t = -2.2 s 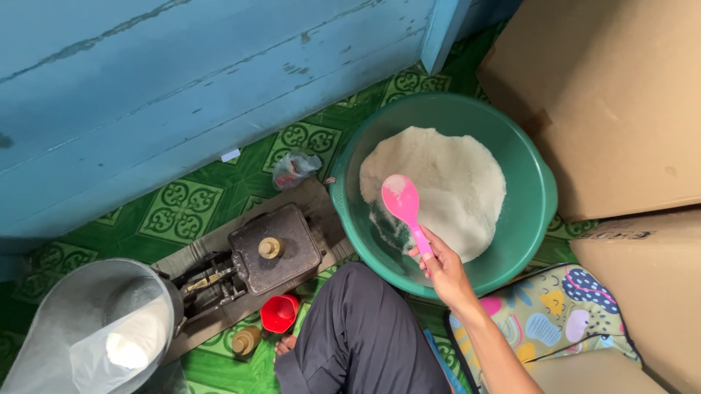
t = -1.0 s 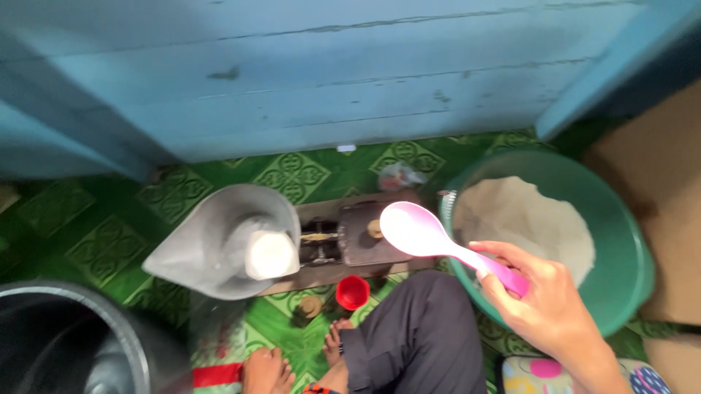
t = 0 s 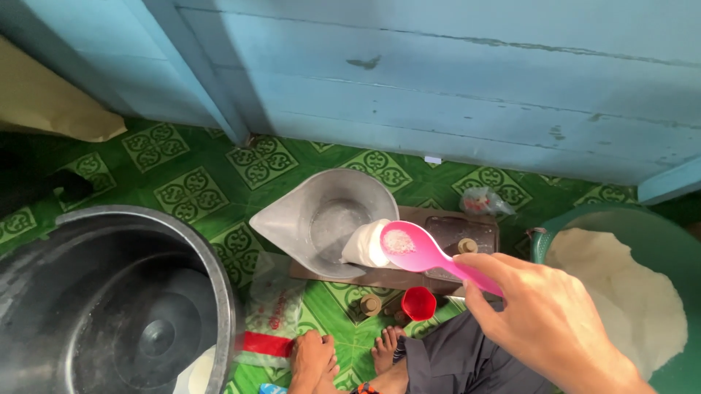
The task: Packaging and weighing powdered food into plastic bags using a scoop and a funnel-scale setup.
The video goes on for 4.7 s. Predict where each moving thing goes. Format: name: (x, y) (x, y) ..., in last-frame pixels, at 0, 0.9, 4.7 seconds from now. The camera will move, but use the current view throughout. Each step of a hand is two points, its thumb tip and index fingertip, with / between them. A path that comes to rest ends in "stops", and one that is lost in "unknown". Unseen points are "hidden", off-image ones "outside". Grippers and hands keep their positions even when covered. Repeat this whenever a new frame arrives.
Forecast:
pink plastic spoon: (437, 259) (426, 256) (629, 280)
right hand: (477, 291)/(461, 263) (464, 295)/(450, 264) (649, 333)/(640, 312)

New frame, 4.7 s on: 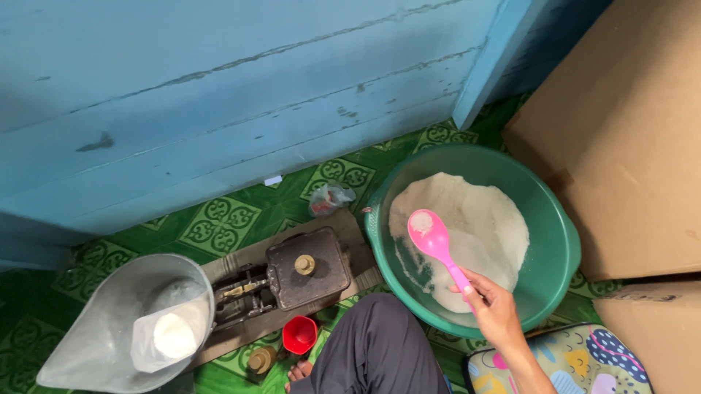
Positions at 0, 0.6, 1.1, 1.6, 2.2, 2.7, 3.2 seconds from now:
pink plastic spoon: (439, 248) (391, 271) (260, 350) outside outside outside (288, 305)
right hand: (467, 291)/(458, 273) (431, 295)/(422, 274) (303, 363)/(292, 336) outside/(163, 388) outside outside (328, 336)/(321, 300)

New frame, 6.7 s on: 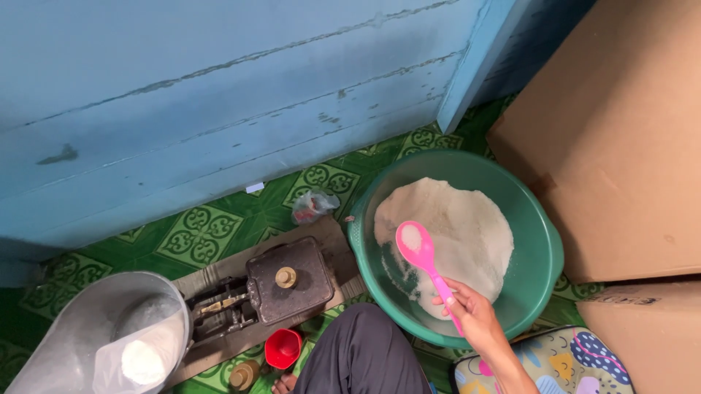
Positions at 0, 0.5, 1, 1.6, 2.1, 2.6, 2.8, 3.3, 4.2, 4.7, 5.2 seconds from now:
pink plastic spoon: (426, 262) (424, 256) (332, 338) outside outside outside outside outside (217, 375) (381, 298) (438, 278)
right hand: (449, 303)/(441, 281) (458, 290)/(451, 270) (376, 369)/(367, 329) outside outside outside outside outside outside/(257, 368) (411, 332)/(412, 310) (462, 320)/(451, 290)

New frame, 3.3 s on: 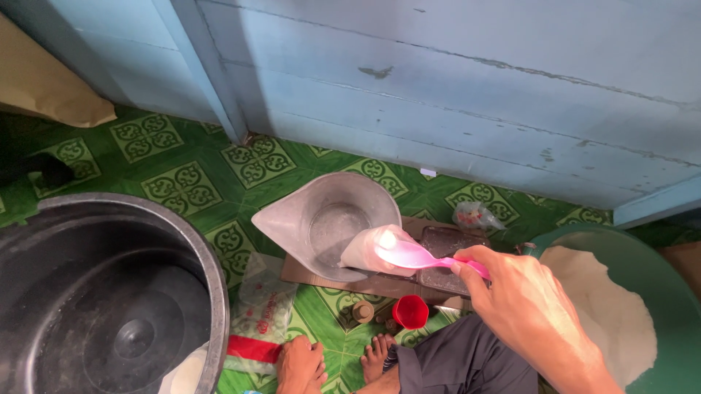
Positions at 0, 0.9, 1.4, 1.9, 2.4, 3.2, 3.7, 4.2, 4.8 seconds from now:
pink plastic spoon: (430, 260) (516, 268) (613, 300) (605, 323) (582, 323) (569, 306) (603, 320) (611, 321) (618, 314)
left hand: (317, 346)/(310, 358) (323, 343)/(316, 355) (326, 338)/(318, 349) (314, 340)/(308, 345) (307, 339)/(304, 340) (300, 344)/(308, 344) unknown
right hand: (464, 270)/(462, 267) (562, 302)/(563, 280) (640, 341)/(643, 325) (618, 372)/(612, 341) (602, 352)/(592, 341) (583, 339)/(573, 325) (622, 369)/(613, 348) (641, 375)/(630, 348) (665, 371)/(660, 336)

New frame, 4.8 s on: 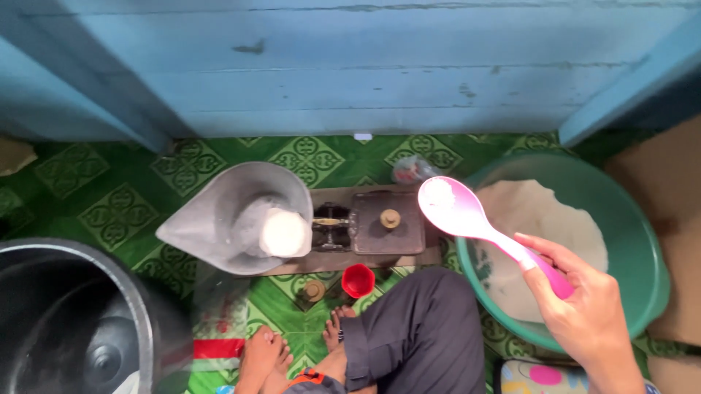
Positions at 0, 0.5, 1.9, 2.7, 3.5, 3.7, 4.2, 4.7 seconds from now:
pink plastic spoon: (485, 230) (369, 250) (326, 252) (312, 257) (349, 238) (349, 240) (322, 255) (319, 253)
right hand: (526, 273)/(522, 242) (414, 279)/(406, 251) (362, 281)/(358, 254) (346, 291)/(338, 267) (382, 275)/(385, 245) (382, 276)/(385, 246) (357, 290)/(353, 265) (353, 289)/(350, 264)

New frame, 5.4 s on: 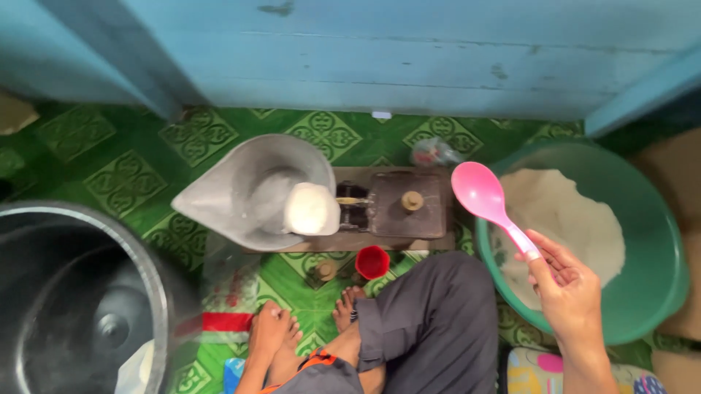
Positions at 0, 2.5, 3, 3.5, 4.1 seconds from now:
pink plastic spoon: (496, 214) (541, 224) (552, 228) (550, 225) (422, 242)
right hand: (531, 261)/(529, 235) (556, 266)/(547, 246) (568, 276)/(559, 253) (578, 283)/(571, 249) (469, 299)/(462, 261)

